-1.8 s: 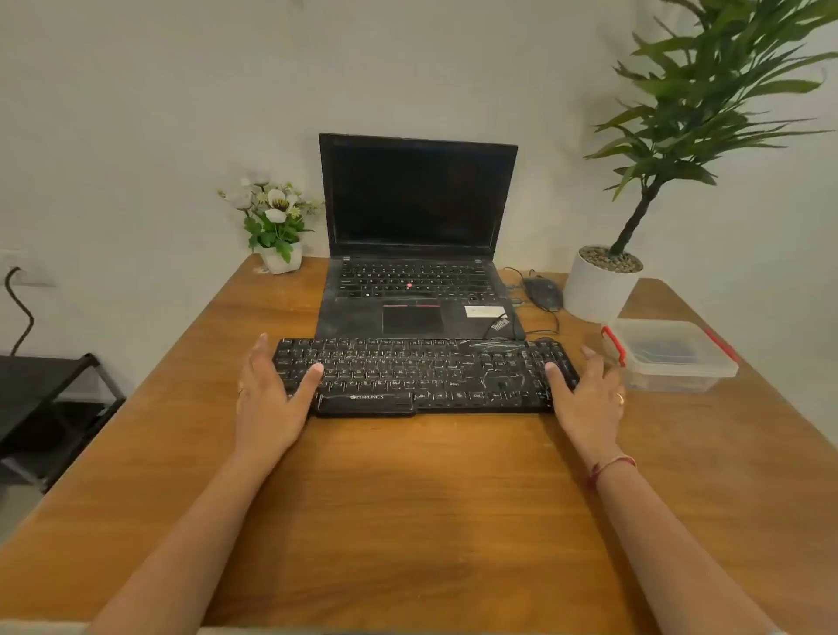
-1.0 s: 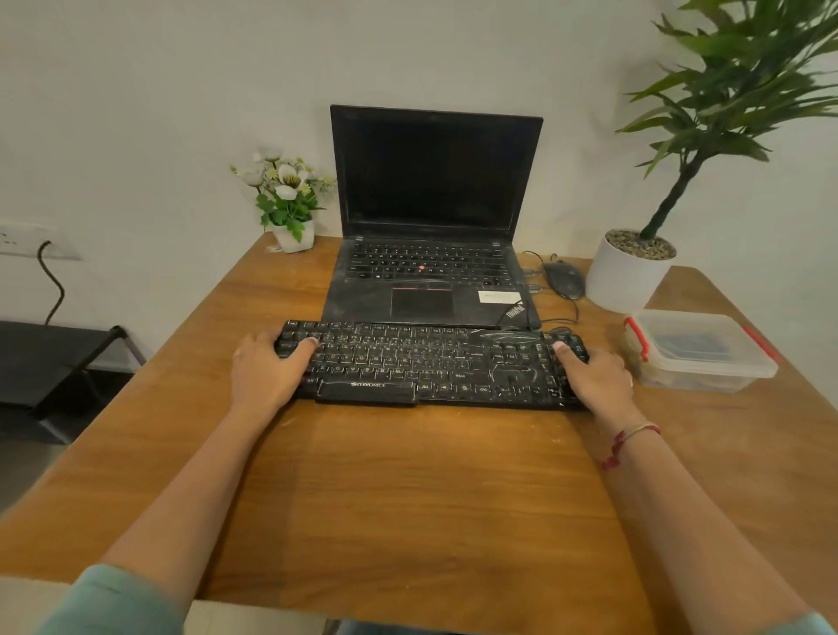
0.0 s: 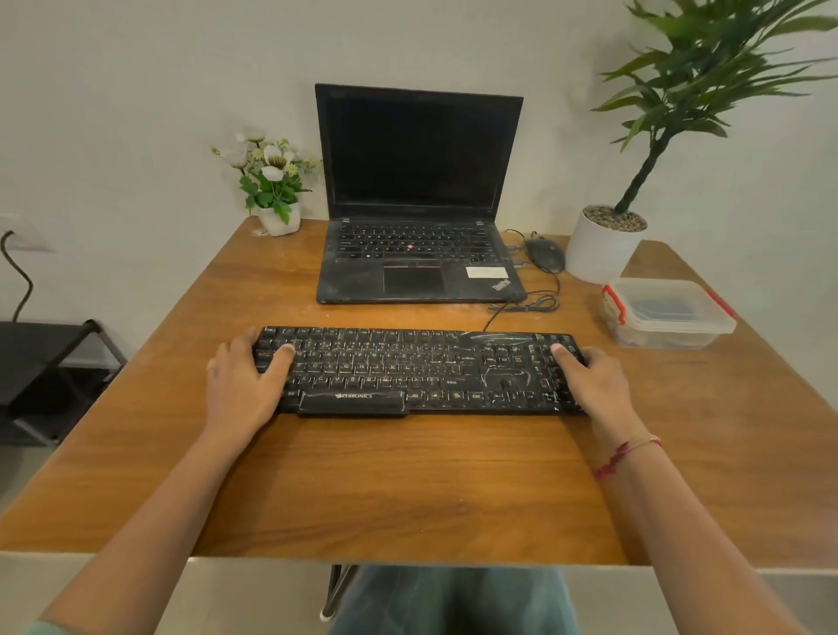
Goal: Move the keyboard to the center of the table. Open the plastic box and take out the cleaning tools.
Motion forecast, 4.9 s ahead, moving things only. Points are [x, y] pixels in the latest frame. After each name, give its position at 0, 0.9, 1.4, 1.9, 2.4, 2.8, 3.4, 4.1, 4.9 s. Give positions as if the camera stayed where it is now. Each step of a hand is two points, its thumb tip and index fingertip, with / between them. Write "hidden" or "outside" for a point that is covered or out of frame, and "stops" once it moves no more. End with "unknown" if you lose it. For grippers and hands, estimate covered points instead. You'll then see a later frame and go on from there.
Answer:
clear plastic lid: [669, 305] [669, 305] [669, 305] [669, 305] [669, 305] [666, 302] [663, 310] [650, 310] [671, 300]
left hand: [286, 344]/[255, 327] [289, 351]/[247, 329] [293, 355]/[242, 331] [506, 348]/[469, 288] [601, 340]/[581, 291] [629, 311]/[624, 276] [629, 306]/[611, 288] [594, 326]/[595, 300] [627, 360]/[589, 268]
right hand: [555, 337]/[558, 360] [558, 350]/[561, 367] [559, 358]/[577, 352] [569, 346]/[595, 324] [681, 293]/[702, 284] [706, 299]/[699, 305] [704, 317]/[704, 322] [695, 300]/[690, 302] [617, 320]/[624, 306]

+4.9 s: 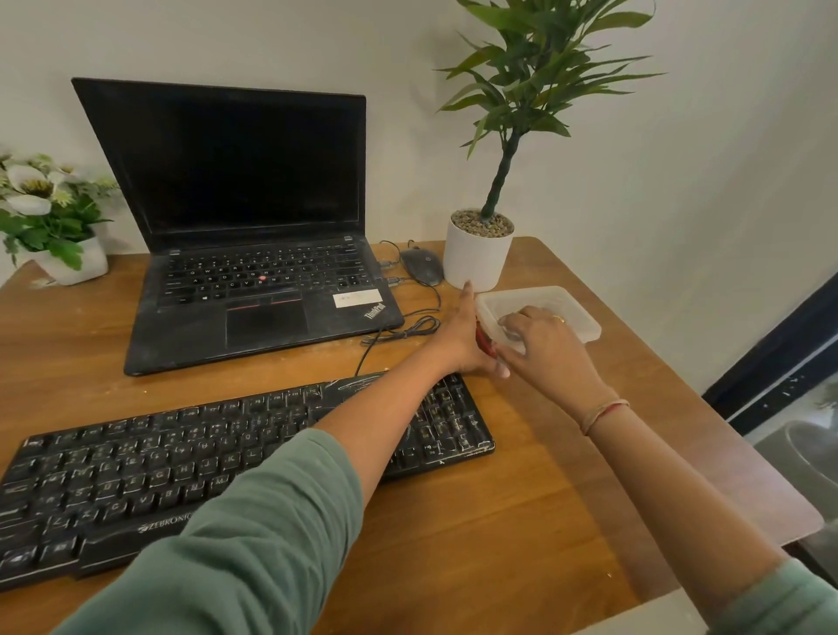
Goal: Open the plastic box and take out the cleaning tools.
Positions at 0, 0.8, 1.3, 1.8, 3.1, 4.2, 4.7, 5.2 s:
clear plastic lid: [542, 313] [591, 273] [685, 337] [570, 401] stops
black handheld cleaner with brush: hidden [528, 324] [528, 324] [528, 324] [538, 275] [329, 365] [296, 354] [285, 354]
left hand: [512, 379]/[463, 282] [514, 365]/[475, 271] [514, 364]/[475, 274] [513, 366]/[476, 275] [502, 326]/[485, 281] [314, 405]/[284, 319] [291, 391]/[262, 333] [284, 393]/[263, 338]
right hand: [496, 339]/[502, 321] [629, 252]/[623, 278] [770, 334]/[755, 341] [642, 392]/[631, 403] [540, 287]/[534, 269] [324, 353]/[349, 309] [291, 351]/[330, 310] [262, 377]/[307, 318]

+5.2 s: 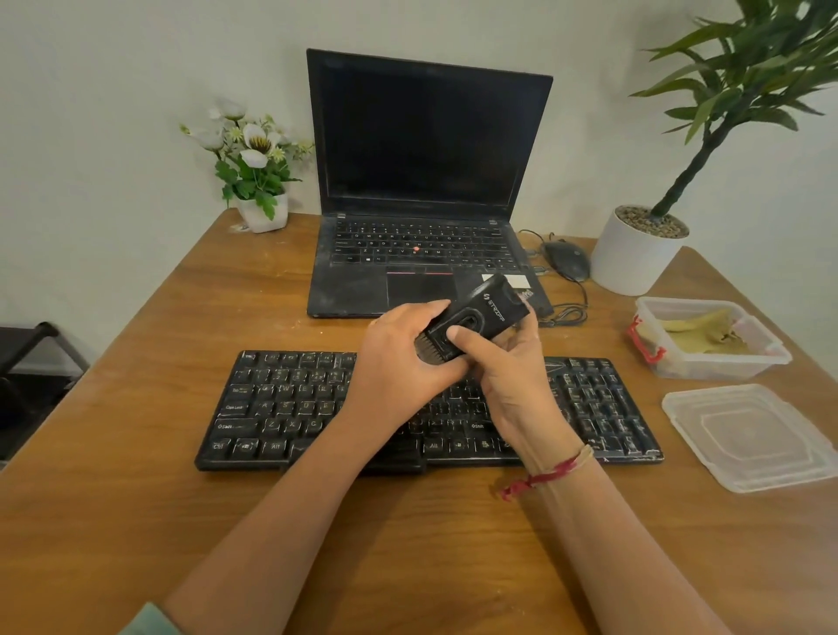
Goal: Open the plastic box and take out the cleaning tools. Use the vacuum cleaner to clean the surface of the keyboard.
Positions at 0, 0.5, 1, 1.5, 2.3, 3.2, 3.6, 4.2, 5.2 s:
black handheld cleaner with brush: [475, 318] [476, 326] [487, 327] [512, 346] [479, 317] [276, 317] [285, 314] [288, 330] [273, 331]
left hand: [471, 354]/[453, 300] [481, 359]/[457, 304] [420, 309]/[408, 269] [238, 463]/[271, 331] [292, 473]/[274, 314] [277, 464]/[285, 335] stops
right hand: [447, 336]/[487, 289] [453, 334]/[451, 318] [466, 327]/[470, 322] [483, 353]/[504, 335] [451, 330]/[474, 311] [261, 341]/[280, 311] [274, 340]/[288, 322] [277, 356]/[293, 337] [266, 356]/[282, 346]

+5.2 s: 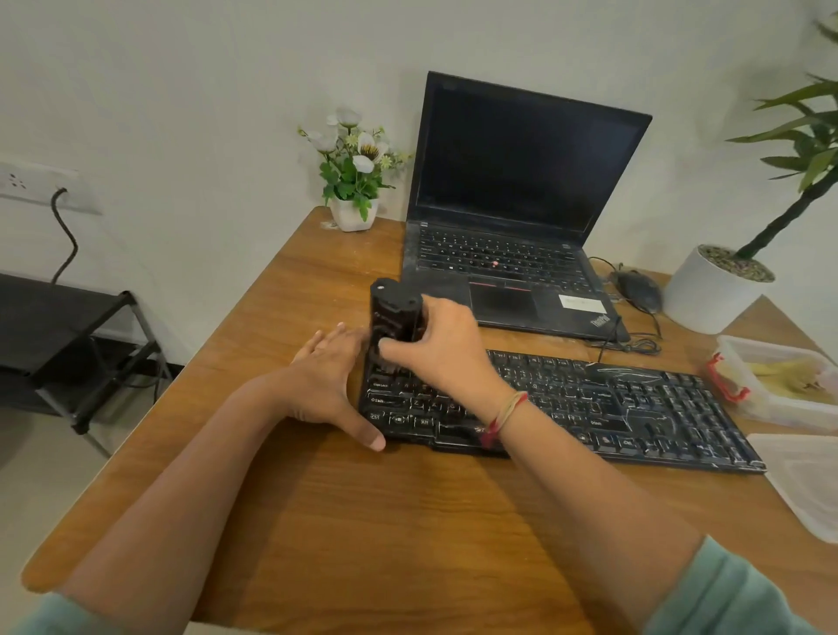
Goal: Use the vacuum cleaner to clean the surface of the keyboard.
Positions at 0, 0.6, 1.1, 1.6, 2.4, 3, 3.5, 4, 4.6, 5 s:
black handheld cleaner with brush: [394, 321] [411, 336] [458, 310] [384, 347] [421, 314] [433, 348] [485, 315] [460, 331] [410, 330] [377, 355]
left hand: [388, 445]/[384, 329] [387, 445]/[383, 323] [387, 446]/[386, 323] [387, 445]/[390, 340] [388, 444]/[385, 324] [387, 444]/[384, 325] [387, 444]/[385, 325] [386, 444]/[384, 321] [385, 444]/[384, 326] [388, 446]/[391, 345]
right hand: [381, 344]/[399, 336] [391, 367]/[406, 354] [437, 326]/[451, 318] [365, 373]/[388, 367] [404, 336]/[419, 327] [413, 369]/[430, 360] [460, 334]/[473, 323] [436, 351]/[451, 343] [386, 356]/[405, 349] [360, 390]/[381, 376]

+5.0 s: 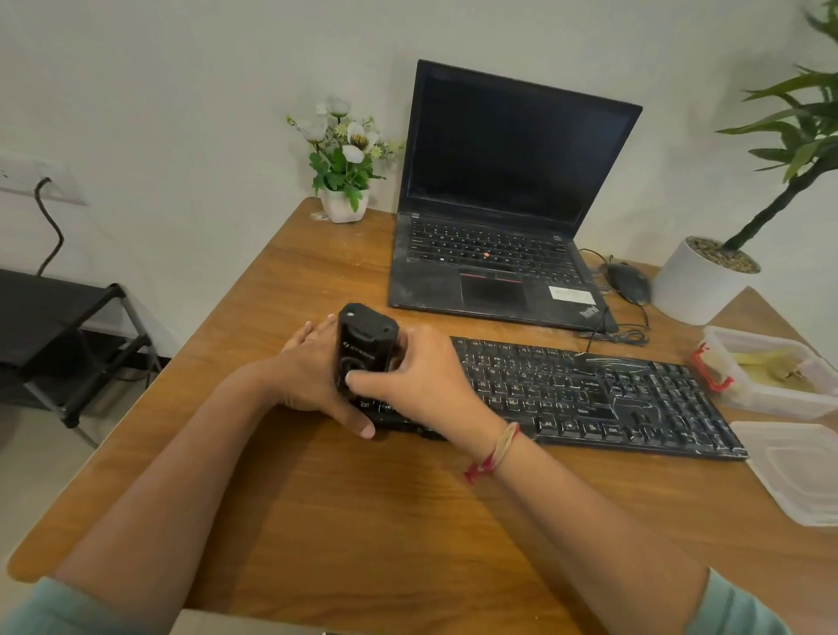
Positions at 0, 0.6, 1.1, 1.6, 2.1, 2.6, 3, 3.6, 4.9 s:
black handheld cleaner with brush: [365, 346] [507, 299] [506, 306] [497, 327] [487, 327] [455, 335] [439, 346] [445, 353] [536, 325]
left hand: [377, 436]/[381, 336] [375, 432]/[374, 313] [376, 435]/[373, 311] [377, 434]/[376, 314] stops
right hand: [349, 380]/[369, 366] [484, 313]/[498, 303] [484, 318]/[500, 308] [477, 338]/[487, 326] [468, 346]/[480, 336] [430, 356]/[456, 355] [421, 365]/[443, 362] [423, 375]/[446, 376] [512, 337]/[531, 329]

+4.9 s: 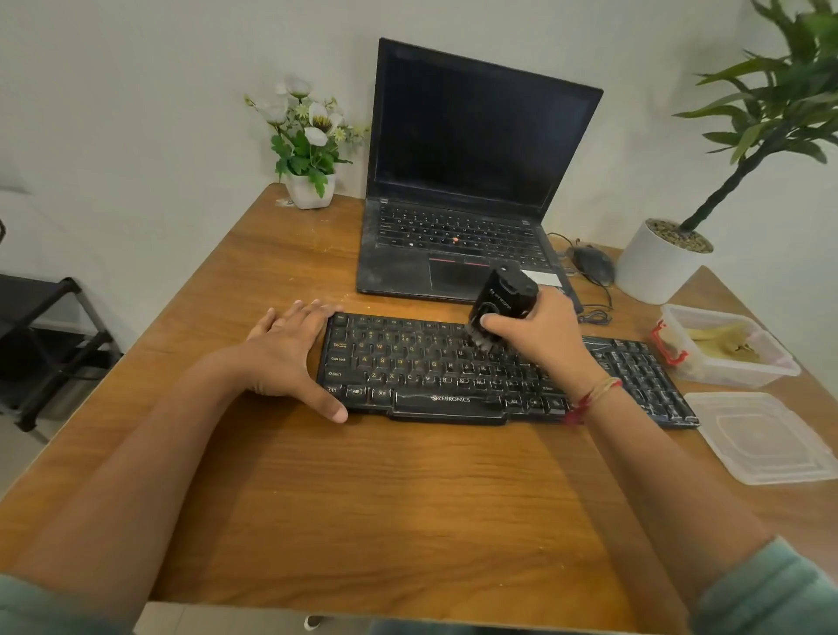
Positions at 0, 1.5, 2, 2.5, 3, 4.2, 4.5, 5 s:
black handheld cleaner with brush: [501, 306] [503, 314] [494, 335] [535, 306] [499, 340] [369, 296] [475, 296] [515, 317]
right hand: [478, 319]/[496, 311] [482, 333]/[496, 322] [478, 356]/[487, 332] [511, 323]/[527, 310] [480, 359]/[495, 349] [346, 309]/[369, 308] [452, 310]/[470, 300] [495, 329]/[508, 321]

